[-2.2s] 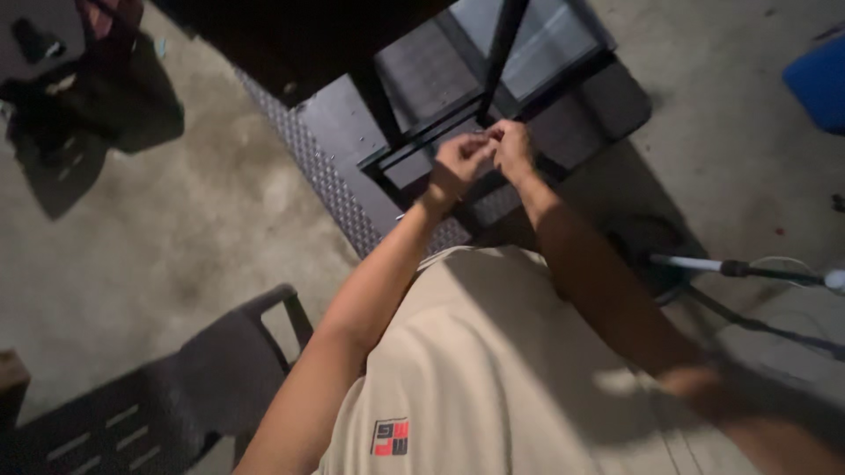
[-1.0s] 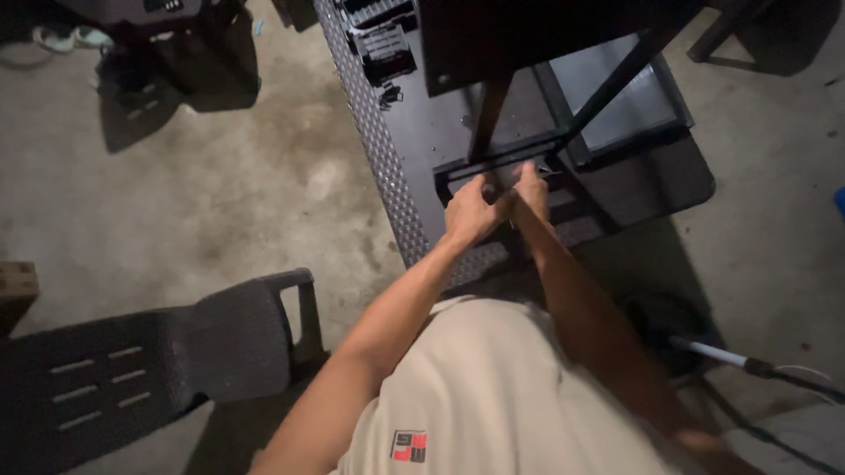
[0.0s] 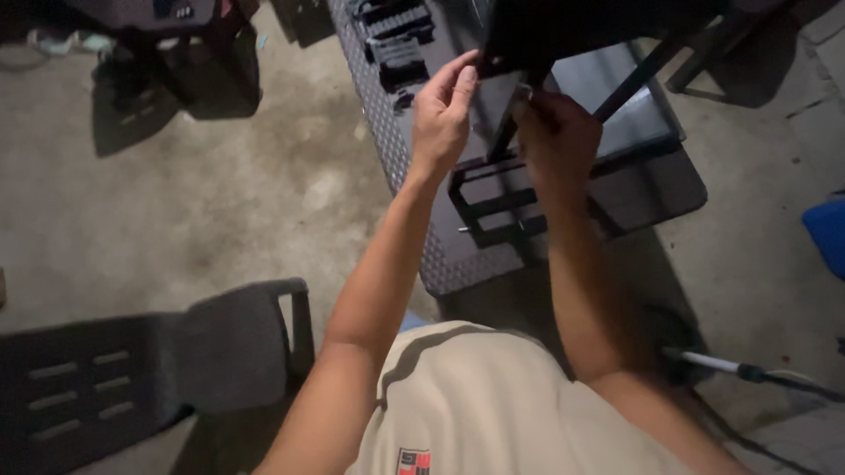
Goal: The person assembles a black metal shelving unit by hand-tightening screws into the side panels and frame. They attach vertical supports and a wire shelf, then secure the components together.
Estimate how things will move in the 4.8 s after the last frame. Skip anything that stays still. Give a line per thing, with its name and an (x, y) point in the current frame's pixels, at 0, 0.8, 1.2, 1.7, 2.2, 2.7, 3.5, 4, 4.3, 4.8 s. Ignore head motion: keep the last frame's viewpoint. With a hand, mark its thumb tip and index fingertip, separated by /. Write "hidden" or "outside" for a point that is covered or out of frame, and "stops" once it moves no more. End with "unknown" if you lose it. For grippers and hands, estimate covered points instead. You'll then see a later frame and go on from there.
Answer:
black side panel with metal leg frame: (554, 29) (508, 29) (509, 32) (521, 27) (534, 20) (535, 29) (528, 27) (539, 34) (556, 30) (569, 54)
small silver Allen key: (524, 91) (450, 74) (446, 88) (454, 94) (462, 87) (472, 88) (462, 89) (452, 103) (457, 111) hidden
left hand: (471, 69)/(478, 52) (454, 21)/(469, 49) (450, 23)/(465, 55) (464, 25)/(464, 65) (467, 31)/(468, 70) (468, 33)/(464, 76) (464, 35)/(464, 70) (480, 41)/(484, 45) (486, 39)/(493, 60) (509, 38)/(503, 74)
right hand: (517, 105)/(519, 105) (466, 73)/(469, 72) (465, 75)/(462, 78) (473, 83)/(470, 84) (443, 93)/(464, 82) (477, 98)/(483, 77) (484, 88)/(470, 86) (475, 95)/(481, 95) (472, 103)/(478, 108) (493, 96)/(502, 85)

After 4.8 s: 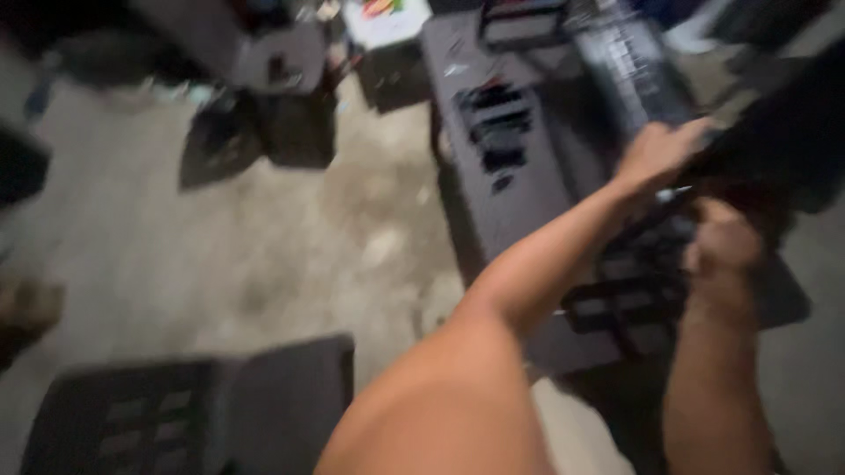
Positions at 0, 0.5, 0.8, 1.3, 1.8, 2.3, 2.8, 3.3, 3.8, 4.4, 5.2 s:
black side panel with metal leg frame: (779, 139) (803, 122) (805, 121) (802, 127) (789, 135) (802, 139) (802, 139) (802, 139) (778, 145) (781, 150) (789, 149)
small silver Allen key: hidden hidden hidden (678, 188) (679, 198) (675, 217) (686, 217) (684, 204) (672, 208) (671, 209) (691, 192)
long black rail with wire shelf: (631, 66) (624, 49) (629, 46) (632, 55) (632, 60) (649, 65) (662, 65) (662, 65) (654, 69) (655, 72) (661, 73)
left hand: (707, 119)/(676, 149) (690, 120)/(668, 154) (690, 121)/(673, 153) (695, 123)/(678, 155) (687, 122)/(664, 144) (675, 156)/(652, 126) (682, 215)/(663, 206) (675, 211)/(669, 207) (672, 143)/(655, 148) (682, 153)/(669, 152) (690, 151)/(679, 148)
right hand: (689, 170)/(695, 160) (666, 198)/(667, 182) (661, 205)/(672, 181) (693, 189)/(712, 176) (691, 199)/(696, 191) (711, 206)/(720, 196) (712, 197)/(736, 193) (701, 197)/(696, 197) (695, 200)/(689, 202) (696, 200)/(687, 208) (705, 195)/(699, 199)

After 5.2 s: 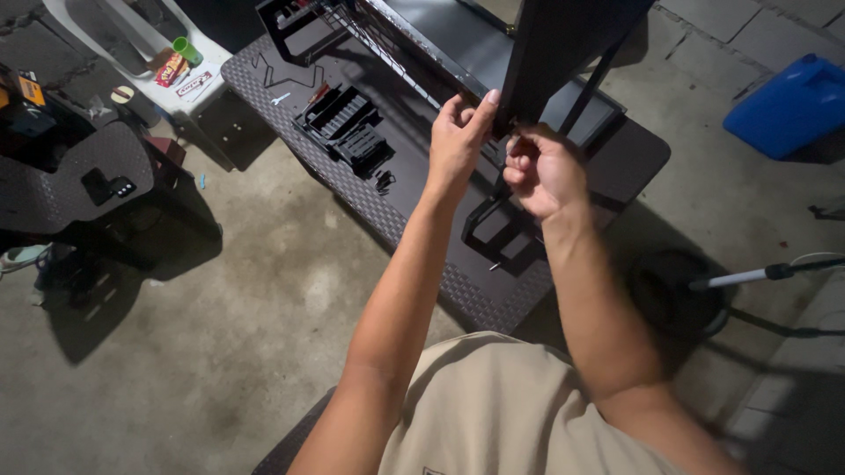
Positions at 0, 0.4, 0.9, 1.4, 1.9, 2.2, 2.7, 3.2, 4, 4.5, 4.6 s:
black side panel with metal leg frame: (557, 58) (561, 55) (560, 54) (557, 50) (563, 47) (565, 46) (560, 42) (554, 43) (565, 35) stops
small silver Allen key: (512, 129) (515, 124) (507, 129) (499, 134) (514, 126) (520, 119) (509, 131) (497, 143) (499, 133) (499, 127) (500, 125)
left hand: (491, 96)/(485, 94) (492, 93)/(488, 93) (493, 88)/(489, 93) (487, 88)/(480, 88) (493, 89)/(492, 92) (494, 87)/(490, 91) (491, 84)/(488, 89) stops
right hand: (524, 126)/(521, 132) (522, 123)/(522, 120) (523, 115)/(529, 104) (510, 129)/(507, 118) (508, 138)/(519, 122) (527, 123)/(527, 115) (517, 112)/(528, 96) (498, 144)/(495, 121) (532, 106)/(532, 97) (505, 119)/(511, 95) (497, 133)/(492, 124)

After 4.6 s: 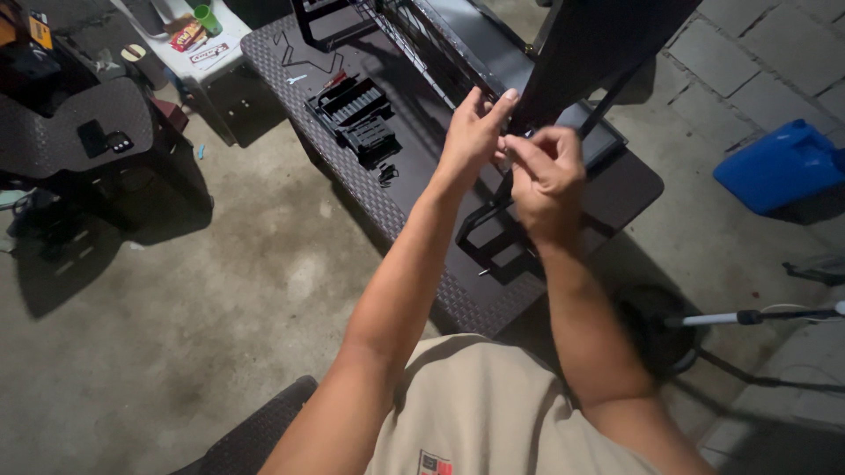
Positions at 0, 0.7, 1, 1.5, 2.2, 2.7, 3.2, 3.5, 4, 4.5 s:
black side panel with metal leg frame: (591, 61) (583, 63) (531, 100) (513, 121) (571, 74) stops
small silver Allen key: (518, 137) (496, 224) (491, 244) (485, 267) (506, 267) stops
long black rail with wire shelf: (442, 44) (441, 42) (444, 42) (451, 42) stops
left hand: (512, 94)/(506, 98) (511, 96)/(503, 104) (498, 87)/(491, 95) (483, 96)/(481, 109) (504, 90)/(500, 96) (502, 92)/(495, 104) (505, 95)/(501, 102) stops
right hand: (514, 144)/(510, 135) (557, 144)/(568, 124) (522, 184)/(528, 176) (489, 268)/(492, 264) (525, 127)/(528, 124) (520, 132)/(526, 121) (520, 131)/(526, 123) (521, 127)/(527, 123) stops

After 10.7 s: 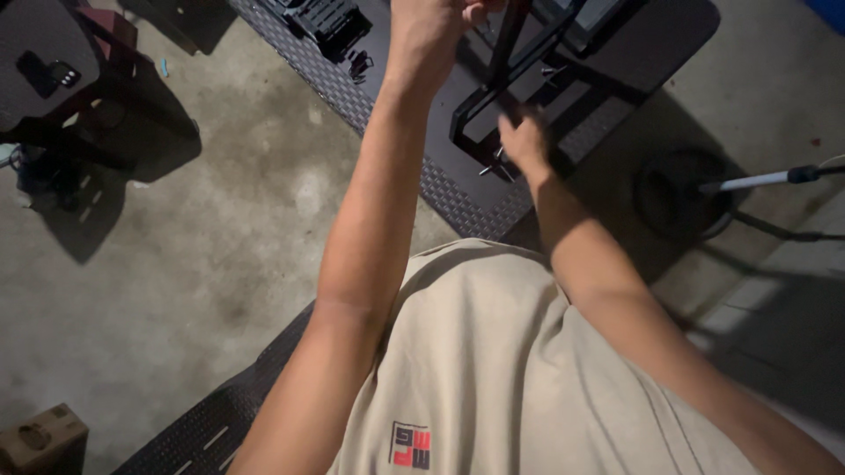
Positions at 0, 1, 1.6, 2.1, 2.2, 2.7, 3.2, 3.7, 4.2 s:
black side panel with metal leg frame: (512, 26) outside outside outside outside outside outside outside outside
right hand: (501, 118)/(512, 113) (517, 4)/outside outside outside outside unknown

